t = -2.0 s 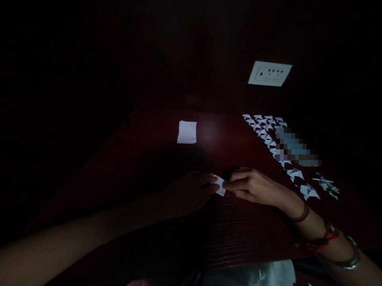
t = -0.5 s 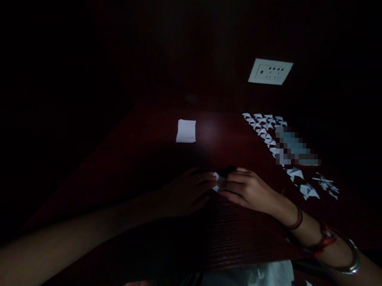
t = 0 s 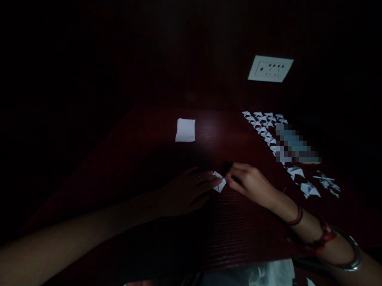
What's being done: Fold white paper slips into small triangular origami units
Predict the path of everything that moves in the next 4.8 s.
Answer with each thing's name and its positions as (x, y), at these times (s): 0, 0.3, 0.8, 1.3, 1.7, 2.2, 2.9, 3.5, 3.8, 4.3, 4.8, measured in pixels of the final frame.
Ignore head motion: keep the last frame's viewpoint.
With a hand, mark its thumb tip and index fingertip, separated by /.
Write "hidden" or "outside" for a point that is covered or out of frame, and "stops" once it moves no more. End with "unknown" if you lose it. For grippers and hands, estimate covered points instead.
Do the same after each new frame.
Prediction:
left hand: (207, 197)/(221, 182) (207, 197)/(221, 184) (207, 196)/(222, 185) (207, 197)/(222, 185) (208, 196)/(222, 186) (207, 197)/(219, 184) (210, 203)/(222, 191) stops
right hand: (229, 179)/(228, 181) (228, 179)/(228, 181) (231, 182)/(225, 180) (232, 191)/(222, 186) (235, 190)/(230, 191) (236, 190)/(227, 190) (231, 186)/(222, 181) (229, 182)/(223, 183) (231, 183)/(226, 185) (230, 179)/(228, 182) (229, 178)/(229, 181)

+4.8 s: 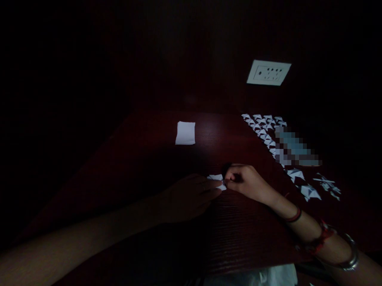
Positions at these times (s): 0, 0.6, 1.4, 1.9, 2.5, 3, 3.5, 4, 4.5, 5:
left hand: (209, 204)/(222, 195) (211, 205)/(223, 192) (210, 203)/(222, 192) (210, 203)/(222, 187) (209, 203)/(220, 187) (210, 200)/(221, 186) (210, 200)/(221, 187) (210, 200)/(221, 187) (209, 199)/(221, 186) (208, 198)/(217, 182)
right hand: (229, 182)/(229, 185) (233, 187)/(224, 188) (238, 185)/(232, 186) (226, 187)/(225, 185) (226, 186)/(226, 187) (229, 189)/(226, 193) (228, 191)/(224, 192) (231, 192)/(221, 189) (237, 185)/(229, 184) (234, 192)/(224, 187)

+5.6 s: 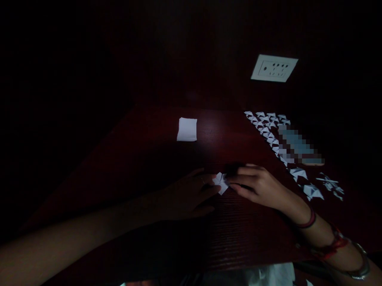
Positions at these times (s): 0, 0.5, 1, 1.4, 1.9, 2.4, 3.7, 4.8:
left hand: (212, 209)/(222, 191) (213, 206)/(223, 190) (212, 200)/(220, 183) (213, 203)/(222, 187) (212, 204)/(221, 186) (213, 204)/(224, 188) (212, 201)/(222, 185) (213, 203)/(221, 185)

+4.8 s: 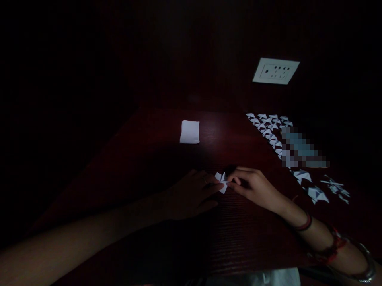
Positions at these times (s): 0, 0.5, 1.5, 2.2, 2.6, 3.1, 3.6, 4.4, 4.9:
white folded origami paper: (221, 183) (221, 183) (223, 183) (223, 183) (219, 184) (222, 187) (220, 188) (226, 175) (227, 175)
left hand: (216, 205)/(224, 187) (216, 202)/(224, 187) (215, 199)/(224, 186) (215, 198)/(224, 186) (210, 184)/(223, 174) (208, 201)/(223, 193) (199, 197)/(215, 197) (208, 194)/(221, 170) (221, 174)/(226, 174)
right hand: (232, 185)/(229, 185) (233, 186)/(228, 188) (238, 189)/(226, 184) (242, 192)/(231, 190) (239, 192)/(229, 188) (240, 196)/(226, 193) (243, 191)/(226, 186) (245, 180)/(233, 168) (236, 180)/(226, 173)

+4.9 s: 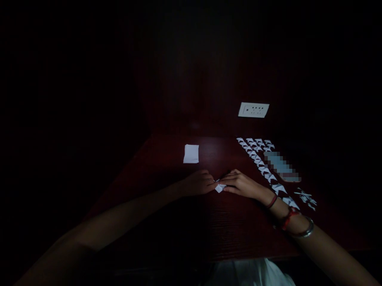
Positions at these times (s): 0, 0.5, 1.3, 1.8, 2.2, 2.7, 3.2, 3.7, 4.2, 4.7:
white folded origami paper: (219, 187) (220, 179) (229, 182) (226, 182) stops
left hand: (214, 186)/(218, 186) (216, 179)/(216, 179) (220, 191)/(227, 183) (220, 191)/(227, 186) (220, 191)/(227, 184) (221, 191)/(227, 184) (221, 190)/(229, 183) (220, 191)/(228, 188) (220, 190)/(229, 186) (220, 190)/(230, 184)
right hand: (225, 190)/(218, 185) (226, 184)/(221, 181) (235, 180)/(236, 180) (232, 189)/(229, 186) (232, 188)/(230, 187) (231, 190)/(229, 187) (230, 181)/(228, 184) stops

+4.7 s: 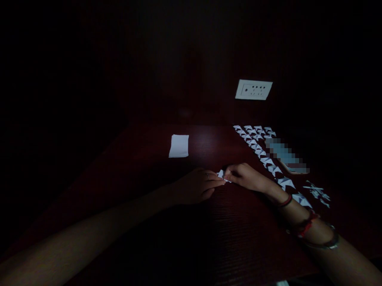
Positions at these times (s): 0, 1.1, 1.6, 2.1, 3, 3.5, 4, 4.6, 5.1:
right hand: (227, 177)/(226, 180) (241, 185)/(230, 189) (243, 186)/(232, 189) (239, 186)/(224, 186) (243, 186)/(231, 188) (238, 185)/(228, 179) (234, 187)/(225, 184) (230, 184)/(227, 184) (227, 179)/(226, 182)

